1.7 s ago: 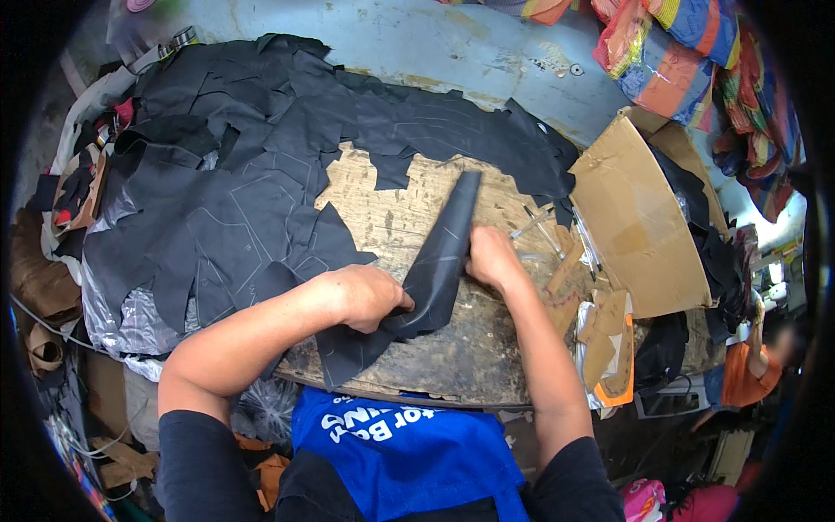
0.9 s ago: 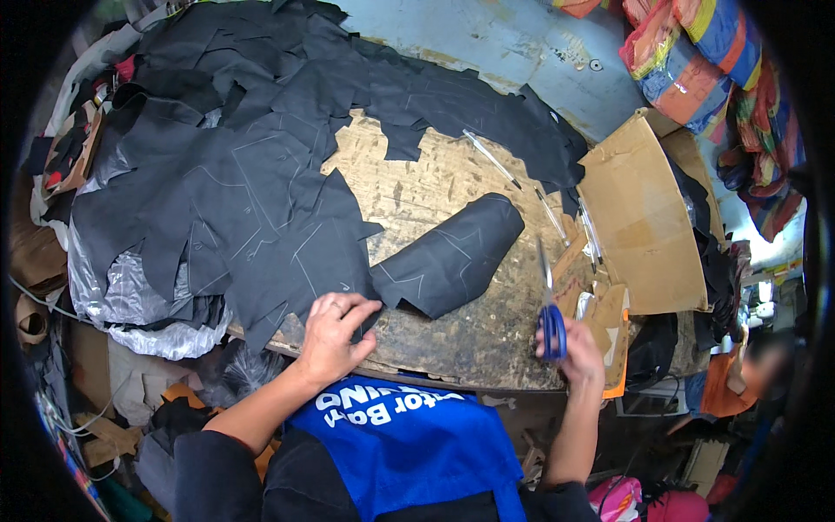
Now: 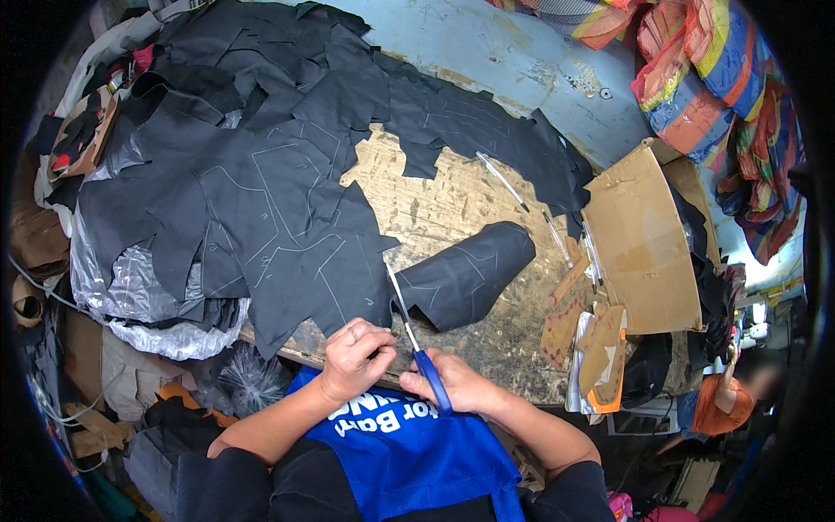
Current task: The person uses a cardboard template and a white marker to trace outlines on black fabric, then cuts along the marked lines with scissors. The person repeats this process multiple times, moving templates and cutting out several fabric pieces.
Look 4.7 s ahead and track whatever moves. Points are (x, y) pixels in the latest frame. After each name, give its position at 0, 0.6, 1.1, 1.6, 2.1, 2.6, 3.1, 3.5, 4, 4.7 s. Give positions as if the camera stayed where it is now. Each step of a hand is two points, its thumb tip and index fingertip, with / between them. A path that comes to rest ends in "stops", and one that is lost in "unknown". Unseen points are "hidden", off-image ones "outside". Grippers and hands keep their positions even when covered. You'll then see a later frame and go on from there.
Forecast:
blue-handled scissors: (416, 347) (406, 343) (531, 334) (539, 323) (541, 304) stops
cardboard strip template: (570, 278) (570, 278) (570, 278) (570, 278) (570, 278) (570, 278) (570, 278) (570, 278) (570, 278) (542, 306)
black fabric with star-like outlines: (467, 274) (467, 274) (475, 258) (426, 230) (347, 161) (278, 210) stops
angular black fabric piece: (347, 274) (351, 279) (407, 302) (407, 302) (407, 302) (369, 292) (401, 276) (370, 194) stops
long black fabric piece: (463, 124) (463, 124) (463, 124) (463, 124) (463, 124) (463, 124) (493, 132) (499, 157) (378, 317) (371, 341)
left hand: (386, 343)/(389, 338) (388, 353)/(391, 349) (427, 257)/(402, 212) (364, 256)/(371, 206) (279, 186)/(263, 127) (308, 299)/(288, 248) (345, 248)/(337, 225) (429, 246)/(450, 271) (307, 269)/(284, 223) (347, 257)/(292, 211)
right hand: (395, 377)/(417, 378) (389, 366)/(408, 377) (500, 347)/(511, 364) (517, 345)/(532, 354) (521, 332)/(536, 337) (537, 211)/(545, 201) (547, 163)/(557, 165) (550, 145)/(550, 129) (462, 361)/(475, 336) (528, 317)/(528, 311)

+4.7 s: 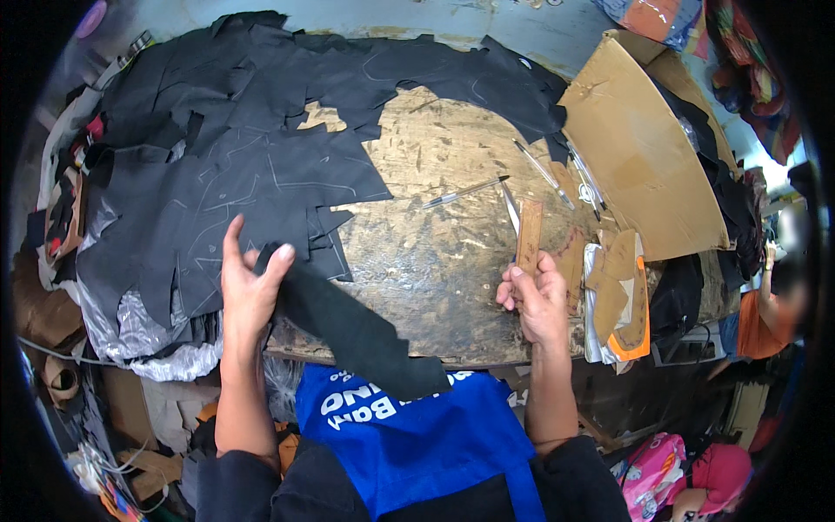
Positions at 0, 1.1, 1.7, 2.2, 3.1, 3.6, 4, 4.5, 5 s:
clear marking pen: (465, 192) (465, 192) (561, 178) (498, 308) (498, 306) (516, 270) (435, 248) (427, 246) (458, 273)
cardboard strip template: (528, 248) (418, 306) (425, 288) (420, 286) (419, 287) (422, 289) (400, 281) (395, 279) (415, 282)
long black fabric piece: (342, 324) (341, 298) stops
left hand: (291, 246)/(240, 217) (278, 343)/(249, 319) (446, 367)/(449, 310) (438, 355)/(443, 308) (440, 360)/(442, 314) stops
right hand: (516, 263)/(517, 255) (471, 241)/(467, 224) (542, 181)/(552, 170) (479, 292)/(479, 280) (479, 292)/(479, 277) (484, 268)/(480, 264) (388, 268)/(392, 261) (383, 264)/(390, 263) (415, 256)/(413, 249)

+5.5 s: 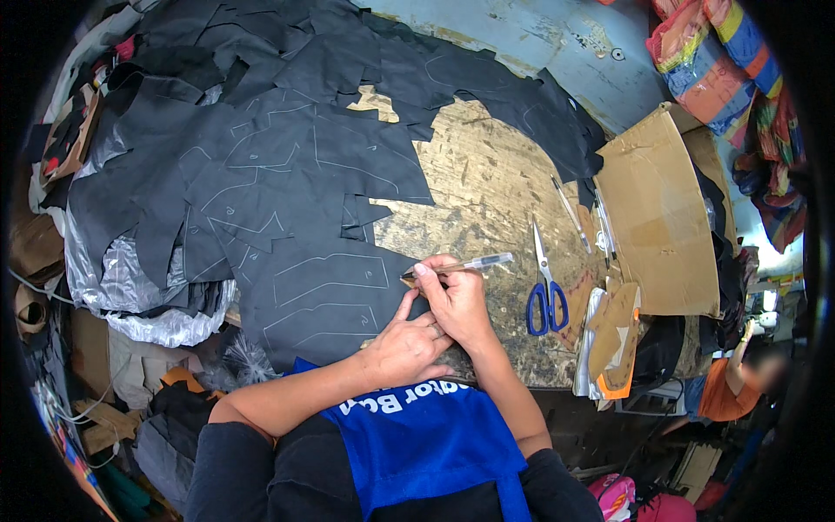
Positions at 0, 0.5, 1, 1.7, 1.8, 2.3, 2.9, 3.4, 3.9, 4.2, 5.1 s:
clear marking pen: (459, 266) (459, 262) (529, 336) (519, 346) (498, 358) (452, 309) (460, 319) (519, 340) (515, 341) (524, 339) (505, 372)
cardboard strip template: (414, 282) (421, 283) (439, 300) (441, 300) (443, 298) (424, 274) (424, 285) (433, 313) (418, 338) (420, 338) (470, 309)
left hand: (449, 375)/(456, 333) (444, 373)/(456, 330) (445, 374)/(454, 327) (443, 366)/(455, 325) (458, 348)/(456, 320) (493, 258)/(454, 282) (492, 264)/(443, 291) (425, 366)/(442, 326) (417, 375)/(428, 349) (422, 373)/(429, 348) (323, 160)/(310, 140)
right hand: (419, 268)/(420, 270) (427, 260)/(429, 264) (494, 316)/(491, 317) (493, 325)/(494, 327) (483, 332)/(486, 334) (414, 296)/(420, 286) (437, 311)/(441, 306) (482, 316)/(482, 314) (478, 319)/(481, 322) (488, 320)/(488, 322) (480, 338)/(485, 333)

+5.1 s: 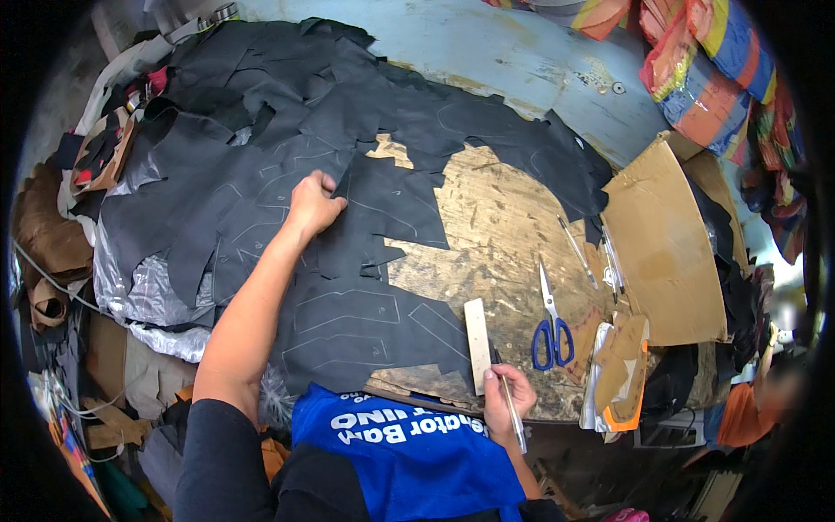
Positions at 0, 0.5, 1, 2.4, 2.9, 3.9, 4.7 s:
clear marking pen: (510, 405) (553, 403) (512, 370) (527, 345) (521, 346) (549, 361) (508, 361)
cardboard strip template: (478, 345) (542, 337) (446, 332) (514, 289) (511, 286) (521, 292) (421, 348)
angular black fabric piece: (385, 206) (460, 210) (426, 279) (319, 263) stops
black fabric with tongue-shaped outline: (411, 120) (411, 120) (411, 120) (411, 120) (422, 134) (446, 288) (446, 288)
left hand: (344, 203)/(332, 184) (442, 266)/(420, 203) (441, 404)/(454, 372) (281, 238)/(264, 205) (408, 134)/(379, 111) (431, 418)/(432, 386) (435, 432)/(438, 379)
right hand: (487, 372)/(492, 367) (541, 365)/(549, 361) (483, 340)/(480, 333) (527, 314)/(529, 308) (524, 316)/(527, 308) (536, 318)/(539, 314) (500, 334)/(499, 321)

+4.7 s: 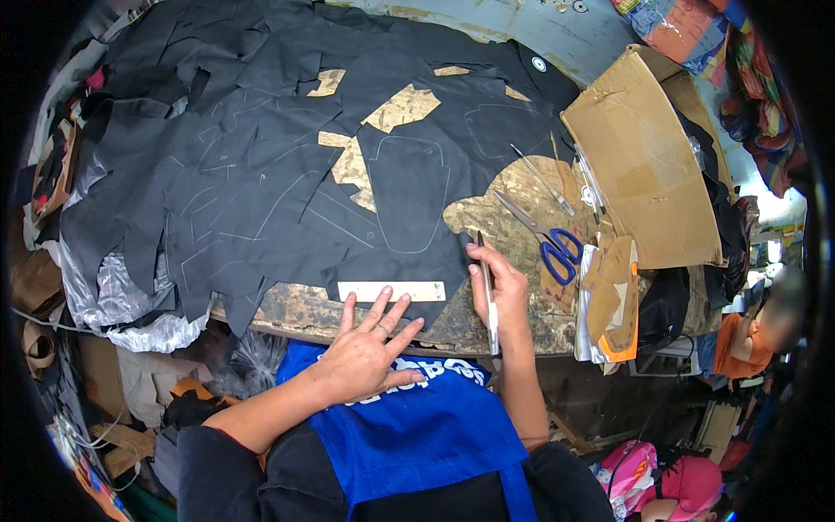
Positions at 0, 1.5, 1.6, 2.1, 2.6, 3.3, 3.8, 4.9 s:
clear marking pen: (488, 294) (383, 287) (394, 295) (501, 298) (421, 317) (486, 323) (428, 288) (553, 240)
cardboard strip template: (391, 291) (396, 292) (394, 292) (391, 294) (391, 292) (416, 293) (391, 280) hidden
left hand: (420, 381)/(416, 322) (423, 386)/(416, 334) (425, 385)/(418, 331) (411, 378)/(414, 320) (450, 259)/(420, 279) (439, 314)/(424, 278) (434, 363)/(430, 307) unknown
right hand: (475, 265)/(472, 251) (347, 285)/(349, 280) (362, 288)/(365, 283) (451, 290)/(455, 289) (376, 315)/(379, 308) (445, 311)/(451, 308) (401, 251)/(395, 237) (529, 220)/(514, 201)

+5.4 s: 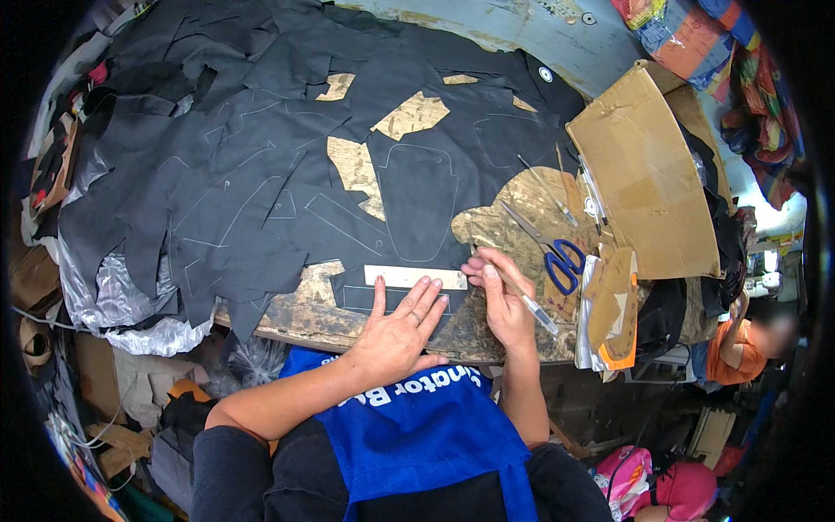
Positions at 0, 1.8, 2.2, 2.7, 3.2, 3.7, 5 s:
clear marking pen: (518, 292) (506, 276) (513, 278) (441, 298) (473, 289) (507, 302) (483, 343)
cardboard strip template: (416, 278) (417, 281) (416, 277) (417, 276) (415, 276) (380, 312) (394, 322)
left hand: (444, 363)/(440, 298) (439, 367)/(440, 299) (434, 361)/(438, 294) (478, 243)/(440, 266) (478, 246)/(443, 257) (392, 367)/(401, 330) (394, 339)/(410, 330)
right hand: (486, 264)/(478, 247) (467, 269)/(470, 269) (475, 269)/(478, 270) (393, 295)/(397, 287) (441, 288)/(442, 289) (464, 283)/(465, 283) (427, 336)/(423, 317)

